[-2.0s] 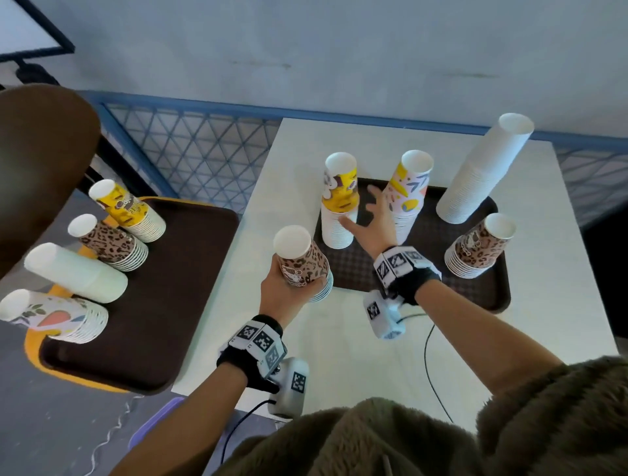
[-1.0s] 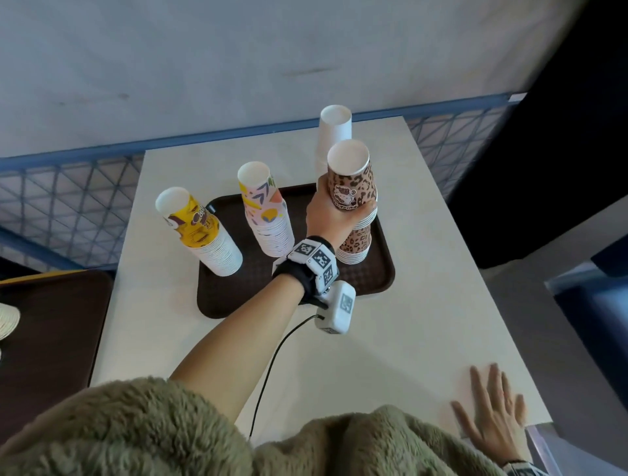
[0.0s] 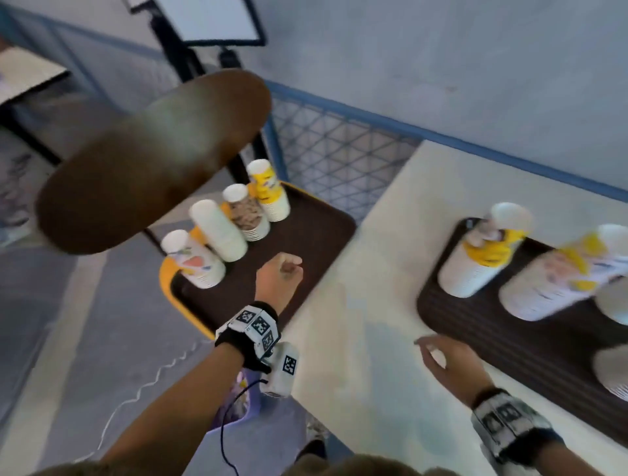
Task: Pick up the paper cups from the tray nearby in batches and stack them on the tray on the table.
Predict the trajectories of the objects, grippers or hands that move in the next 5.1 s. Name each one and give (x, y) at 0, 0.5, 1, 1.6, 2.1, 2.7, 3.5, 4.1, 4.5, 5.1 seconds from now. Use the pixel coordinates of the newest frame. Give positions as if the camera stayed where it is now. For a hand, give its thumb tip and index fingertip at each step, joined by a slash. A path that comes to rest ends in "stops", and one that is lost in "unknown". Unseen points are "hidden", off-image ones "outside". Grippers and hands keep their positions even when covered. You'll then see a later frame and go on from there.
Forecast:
short fruit-pattern cup stack: (193, 259) (193, 259) (197, 259) (245, 274) (244, 280) (356, 285) outside outside outside hidden
short white cup stack: (218, 231) (218, 231) (226, 237) (287, 263) (286, 265) (449, 296) outside outside outside hidden
left hand: (298, 270)/(301, 264) (185, 240)/(165, 228) (206, 256)/(187, 245) (261, 286)/(239, 263) (261, 293)/(238, 273) (369, 319)/(353, 283) outside outside/(595, 225) outside/(590, 198) (269, 179)/(251, 162)
right hand: (422, 354)/(414, 350) (223, 220)/(231, 196) (207, 239)/(220, 216) (265, 278)/(284, 250) (263, 278)/(285, 252) (404, 315)/(431, 282) outside outside outside (294, 139)/(308, 128)

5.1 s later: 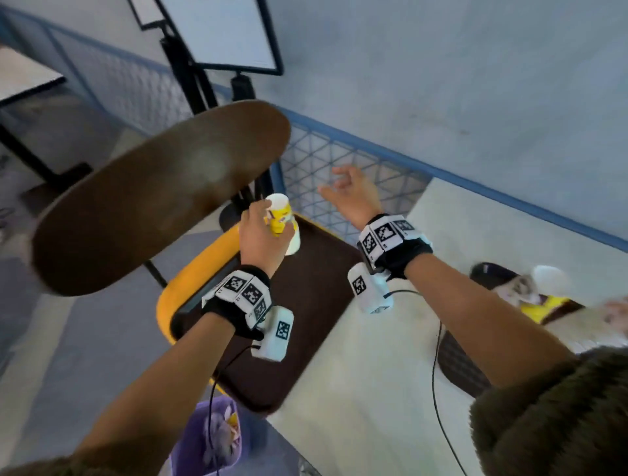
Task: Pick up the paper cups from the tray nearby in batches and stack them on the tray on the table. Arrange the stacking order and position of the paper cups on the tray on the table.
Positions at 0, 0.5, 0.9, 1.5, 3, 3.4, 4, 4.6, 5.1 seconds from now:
short leopard-print cup stack: (260, 249) (261, 249) (269, 283) (277, 316) (482, 361) (618, 414) outside outside hidden
short yellow cup stack: (283, 222) (282, 225) (304, 265) (313, 299) (567, 270) hidden hidden hidden hidden
left hand: (295, 223)/(276, 204) (265, 236)/(247, 216) (279, 283)/(264, 259) (293, 322)/(268, 299) (530, 407)/(487, 340) outside/(617, 393) outside outside outside
right hand: (325, 185)/(337, 173) (261, 218)/(280, 192) (282, 269)/(302, 251) (291, 313)/(312, 287) (545, 296)/(587, 270) outside outside outside outside

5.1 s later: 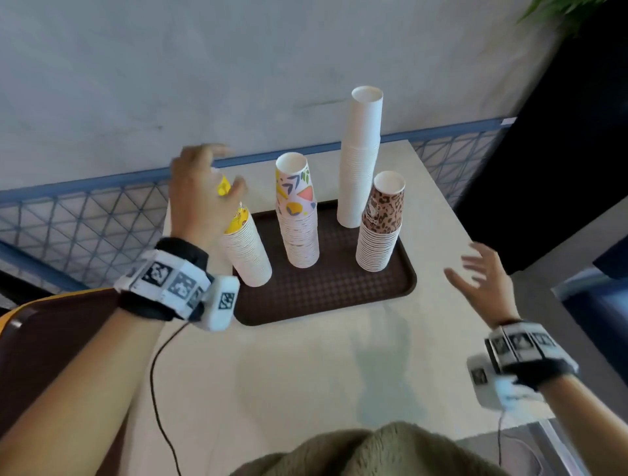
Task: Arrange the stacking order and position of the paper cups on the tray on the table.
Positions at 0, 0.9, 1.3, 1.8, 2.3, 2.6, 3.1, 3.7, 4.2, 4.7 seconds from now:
tall yellow cup stack: (242, 238) (242, 197) (236, 170) stops
tall fruit-pattern cup stack: (297, 210) (297, 210) (297, 210) (304, 208) (340, 224) (349, 219) (353, 216) (353, 211) (347, 215) (347, 217)
tall white cup stack: (359, 157) (359, 157) (359, 157) (359, 157) (359, 157) (359, 157) (359, 157) (359, 157) (363, 146) (334, 154)
tall leopard-print cup stack: (380, 223) (380, 222) (380, 223) (384, 225) (390, 228) (389, 224) (390, 223) (395, 216) stops
left hand: (238, 179)/(228, 156) (241, 178)/(225, 143) (246, 149)/(220, 115) (316, 190)/(291, 166) (352, 208)/(329, 180) (363, 201)/(338, 175) (365, 199)/(341, 174) (352, 109)/(338, 79) (380, 130)/(369, 91) (349, 134)/(337, 104)
right hand: (445, 273)/(467, 247) (367, 218)/(385, 190) (370, 227)/(385, 199) (373, 229)/(387, 199) (380, 231)/(391, 202) (380, 226)/(392, 196) (381, 226)/(403, 184) (333, 198)/(355, 142) (328, 209)/(344, 179) (330, 207)/(345, 178)

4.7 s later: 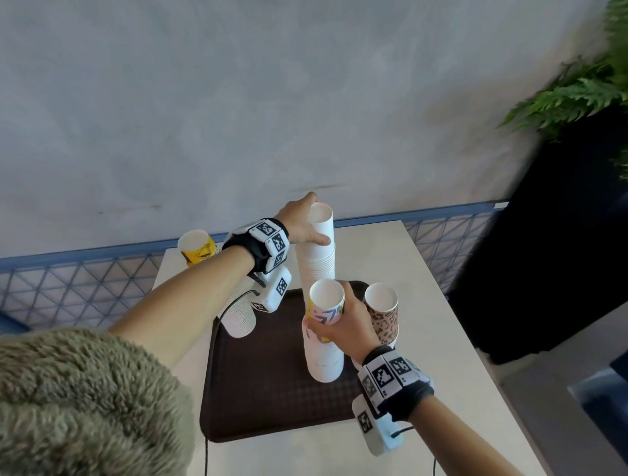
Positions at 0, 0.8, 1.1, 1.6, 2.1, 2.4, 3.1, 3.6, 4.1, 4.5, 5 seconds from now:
tall yellow cup stack: (214, 278) (214, 278) (214, 278) (214, 278) (206, 280) (224, 303) (251, 345) (260, 332) (267, 331) stops
tall white cup stack: (316, 257) (202, 341) (201, 341) (196, 343) (193, 341) (195, 339) (201, 336) (206, 332) (214, 328) stops
left hand: (330, 241)/(319, 208) (200, 317)/(187, 273) (198, 319)/(171, 277) (193, 322)/(168, 283) (187, 322)/(173, 282) (189, 320)/(175, 279) (201, 351)/(161, 303) (222, 375)/(196, 337) (231, 368)/(205, 338) (234, 365)/(202, 341) (234, 372)/(194, 344)
right hand: (305, 321)/(325, 286) (306, 318)/(328, 288) (296, 318)/(331, 273) (213, 285)/(236, 268) (186, 272)/(212, 245) (203, 287)/(227, 256) (234, 374)/(281, 316) (241, 371)/(283, 332) (251, 365)/(286, 330) (255, 365)/(288, 329) (251, 376)/(291, 335)

